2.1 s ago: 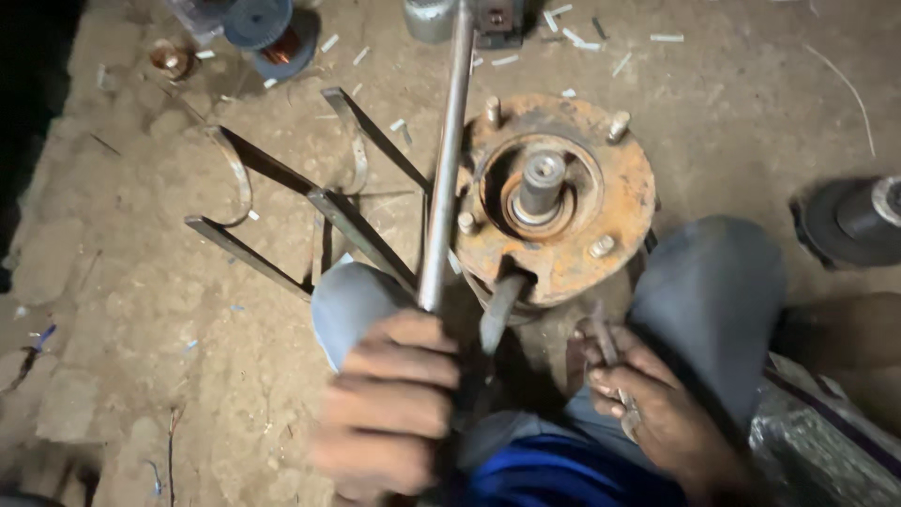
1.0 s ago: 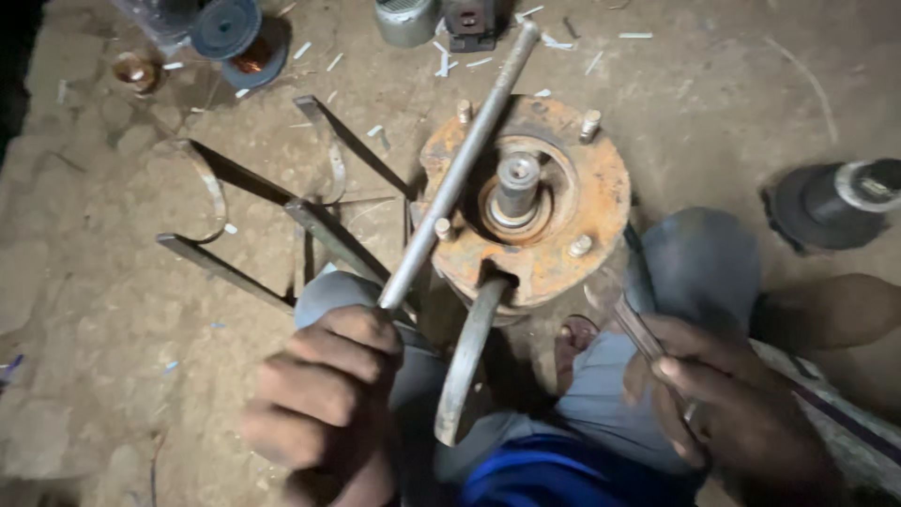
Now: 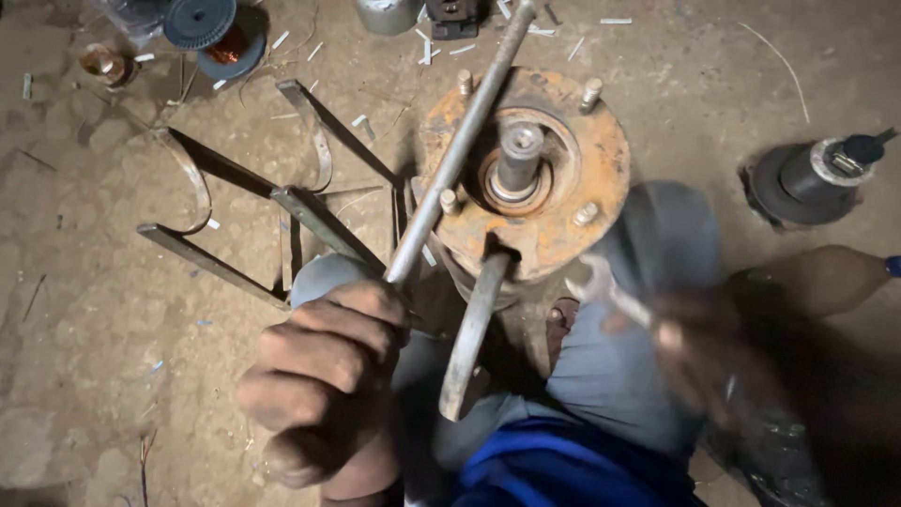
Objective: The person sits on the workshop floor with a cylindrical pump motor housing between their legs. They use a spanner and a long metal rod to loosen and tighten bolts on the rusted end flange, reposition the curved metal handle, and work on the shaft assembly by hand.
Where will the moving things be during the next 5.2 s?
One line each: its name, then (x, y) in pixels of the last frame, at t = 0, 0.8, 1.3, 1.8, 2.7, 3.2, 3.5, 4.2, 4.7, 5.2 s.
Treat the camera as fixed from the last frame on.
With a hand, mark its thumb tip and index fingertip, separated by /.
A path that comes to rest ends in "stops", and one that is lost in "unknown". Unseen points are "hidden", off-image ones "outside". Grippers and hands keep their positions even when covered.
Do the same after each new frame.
long metal rod: (438, 193) (434, 178) (435, 176) (437, 185) (444, 186) (450, 180) (440, 183) (444, 204) (424, 163) (398, 137)
steel open-ended spanner: (650, 321) (671, 275) (613, 405) (645, 280) (596, 409) (675, 237) (498, 445) (689, 255) (669, 230) (577, 261)
rusty pump motor housing with curved handle: (521, 186) (521, 186) (521, 186) (521, 186) (527, 176) (530, 178) (523, 176) (529, 186) (513, 161) (491, 140)
left hand: (258, 469)/(312, 413) (261, 430)/(321, 392) (268, 412)/(322, 370) (281, 426)/(336, 386) (295, 433)/(349, 384) (320, 426)/(363, 378) (305, 423)/(351, 384) (246, 489)/(320, 410) (389, 255)/(346, 225) (360, 172)/(353, 246)
right hand: (658, 333)/(626, 331) (674, 274)/(646, 297) (614, 405)/(600, 422) (603, 250)/(587, 293) (592, 385)/(579, 413) (650, 225)/(645, 263) (458, 399)/(457, 438) (678, 260)/(663, 250) (636, 227)/(615, 241) (565, 246)/(534, 281)

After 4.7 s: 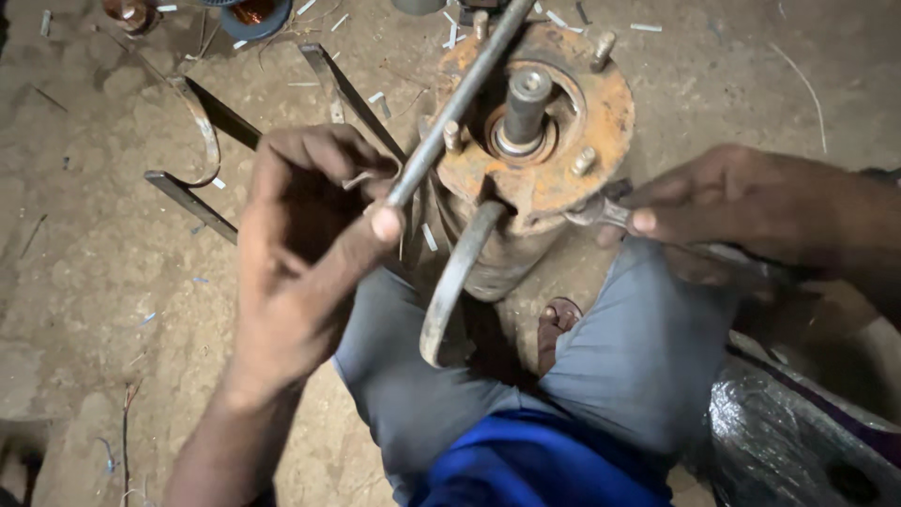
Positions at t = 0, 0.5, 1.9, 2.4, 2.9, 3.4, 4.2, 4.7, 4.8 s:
long metal rod: (438, 137) (414, 110) (460, 168) (455, 184) (456, 182) (458, 181) (454, 175) (442, 177) (445, 179)
steel open-ended spanner: (673, 239) (578, 258) (582, 351) (755, 379) (680, 325) (645, 340) (667, 301) (520, 353) (544, 370)
rusty pump motor housing with curved handle: (527, 148) (508, 126) (539, 177) (543, 176) (546, 176) (547, 175) (542, 164) (522, 176) (529, 173)
left hand: (392, 225)/(353, 189) (373, 141)/(357, 215) (398, 228)/(388, 294) (399, 247)/(388, 319) (402, 246)/(391, 318) (403, 243)/(393, 316) (409, 211)/(426, 281) (398, 215)/(384, 283) (404, 206)/(387, 276)
right hand: (640, 232)/(617, 245) (567, 240)/(532, 272) (497, 356)/(526, 433) (682, 417)/(662, 427) (666, 322)/(657, 374) (629, 321)/(591, 333) (665, 281)/(628, 301) (453, 377)/(451, 382) (483, 427)/(492, 420)

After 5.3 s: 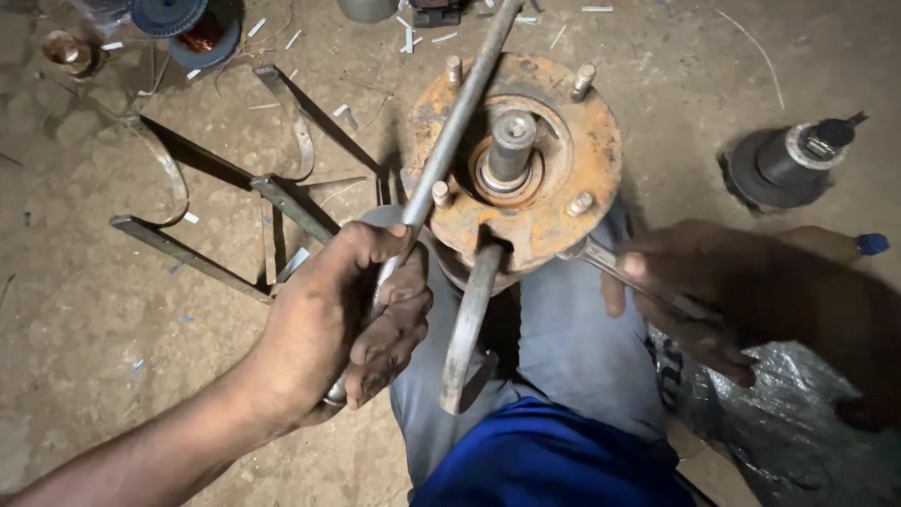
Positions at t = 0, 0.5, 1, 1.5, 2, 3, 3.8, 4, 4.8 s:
long metal rod: (427, 184) (415, 172) (413, 185) (422, 192) (417, 186) (435, 198) (428, 224) (440, 224) (442, 214)
steel open-ended spanner: (650, 289) (533, 332) (644, 294) (645, 302) (557, 342) (651, 285) (650, 325) (658, 362) (600, 384)
rusty pump motor housing with curved handle: (511, 169) (498, 165) (499, 170) (511, 167) (504, 166) (519, 171) (516, 191) (524, 212) (527, 190)
left hand: (389, 230)/(382, 296) (377, 225)/(371, 291) (376, 226)/(372, 294) (441, 285)/(449, 305) (423, 299)/(378, 306) (390, 244)/(397, 316) (428, 307)/(449, 340) (430, 319)/(455, 346) (440, 297)/(460, 313)
right hand: (635, 268)/(640, 316) (474, 352)/(489, 371) (643, 277)/(619, 307) (659, 357)/(665, 358) (469, 399)/(544, 354) (617, 270)/(652, 319) (676, 414)/(693, 355) (663, 452)/(698, 387) (552, 477)/(598, 446)

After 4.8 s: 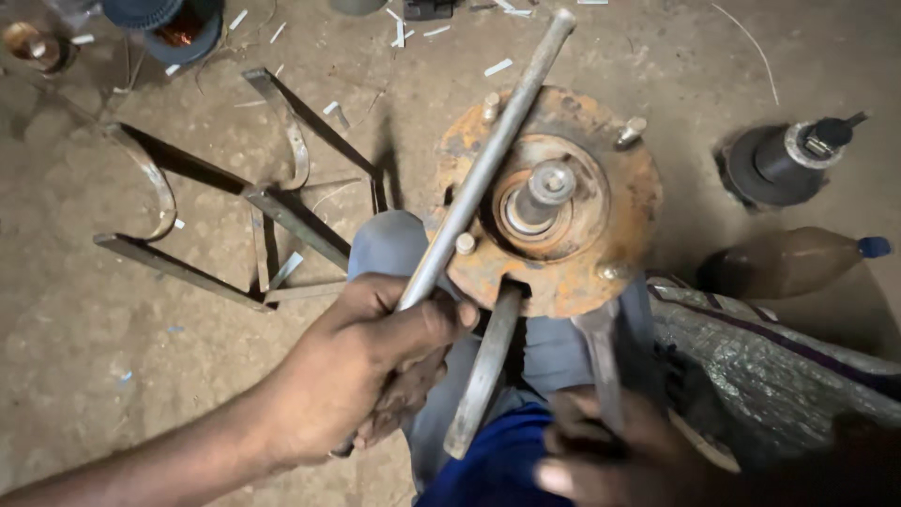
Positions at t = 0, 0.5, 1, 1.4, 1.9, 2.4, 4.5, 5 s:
long metal rod: (453, 231) (443, 216) (436, 216) (426, 217) (441, 229) (442, 218) (463, 269) (476, 281)
steel open-ended spanner: (608, 392) (671, 325) (668, 317) (660, 334) (641, 380) (598, 378) hidden hidden
rusty pump motor housing with curved handle: (542, 206) (535, 198) (530, 197) (521, 196) (531, 227) (532, 204) (552, 249) (560, 267)
left hand: (454, 317)/(474, 333) (446, 303)/(409, 353) (450, 333)/(415, 368) (441, 371)/(372, 364) (428, 391)/(341, 344) (447, 375)/(361, 336) (464, 401)/(420, 416) unknown
right hand: (564, 487)/(609, 455) (650, 298)/(688, 357) (636, 299)/(697, 343) (664, 427)/(710, 373) (632, 470)/(657, 422) (542, 482)/(597, 423) unknown

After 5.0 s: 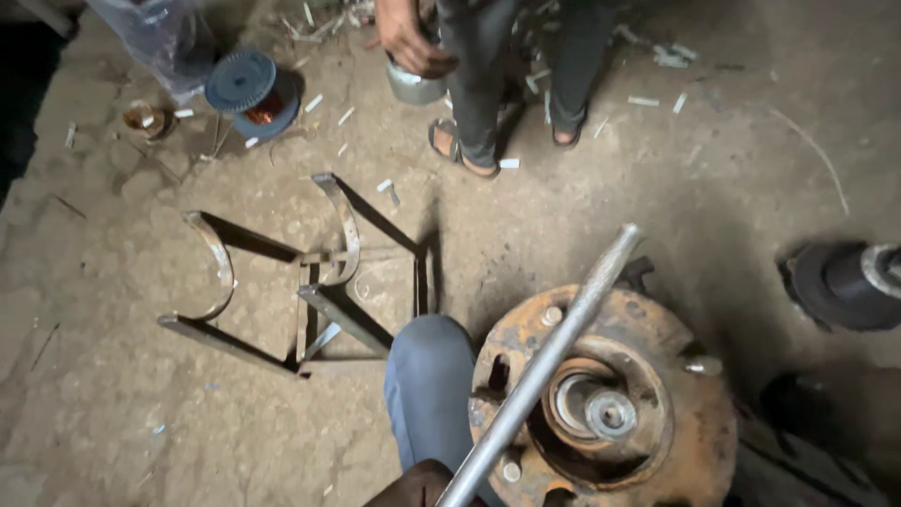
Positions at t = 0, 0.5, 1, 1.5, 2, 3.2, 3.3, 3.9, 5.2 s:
long metal rod: (513, 401) (524, 409) (462, 370) (446, 379) (471, 402) (517, 370) (517, 367) (479, 357) (494, 419)
steel open-ended spanner: hidden hidden outside outside outside outside outside (705, 501) outside
rusty pump motor housing with curved handle: (605, 398) (612, 412) (562, 365) (548, 371) (583, 396) (609, 355) (613, 357) (585, 354) (612, 406)

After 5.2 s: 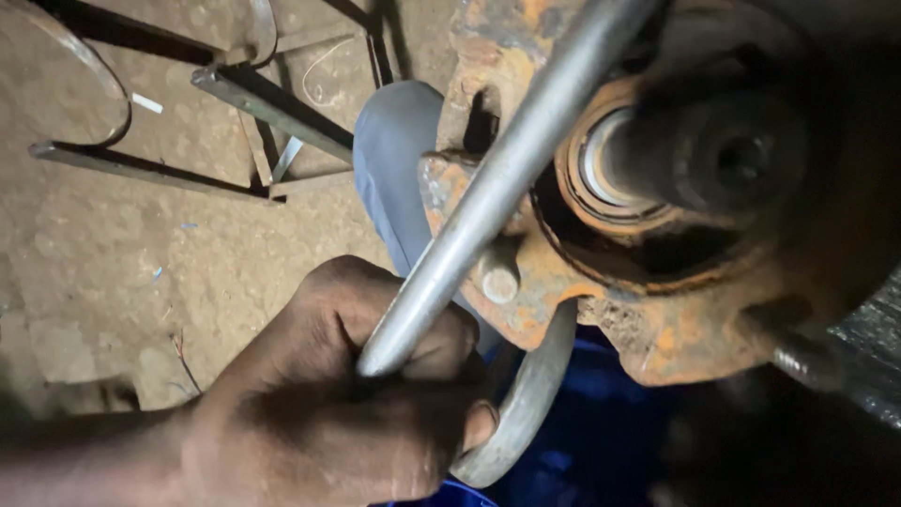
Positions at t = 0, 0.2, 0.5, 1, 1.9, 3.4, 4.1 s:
long metal rod: (483, 211) (485, 187) (398, 168) (415, 123) (586, 57) outside (729, 19)
steel open-ended spanner: (696, 369) (694, 387) (577, 364) (718, 376) (789, 334) outside outside
rusty pump motor housing with curved handle: (648, 169) (652, 150) (581, 132) (586, 80) (615, 57) outside (612, 33)
left hand: (464, 430)/(335, 405) (459, 414)/(353, 406) (417, 364)/(331, 361) (404, 280)/(343, 314) outside (548, 140)/(528, 150) (651, 215)/(599, 235)
right hand: (701, 412)/(700, 353) (614, 494)/(637, 438) (481, 461)/(528, 405) (635, 417)/(654, 416) (706, 192)/(753, 196) outside outside

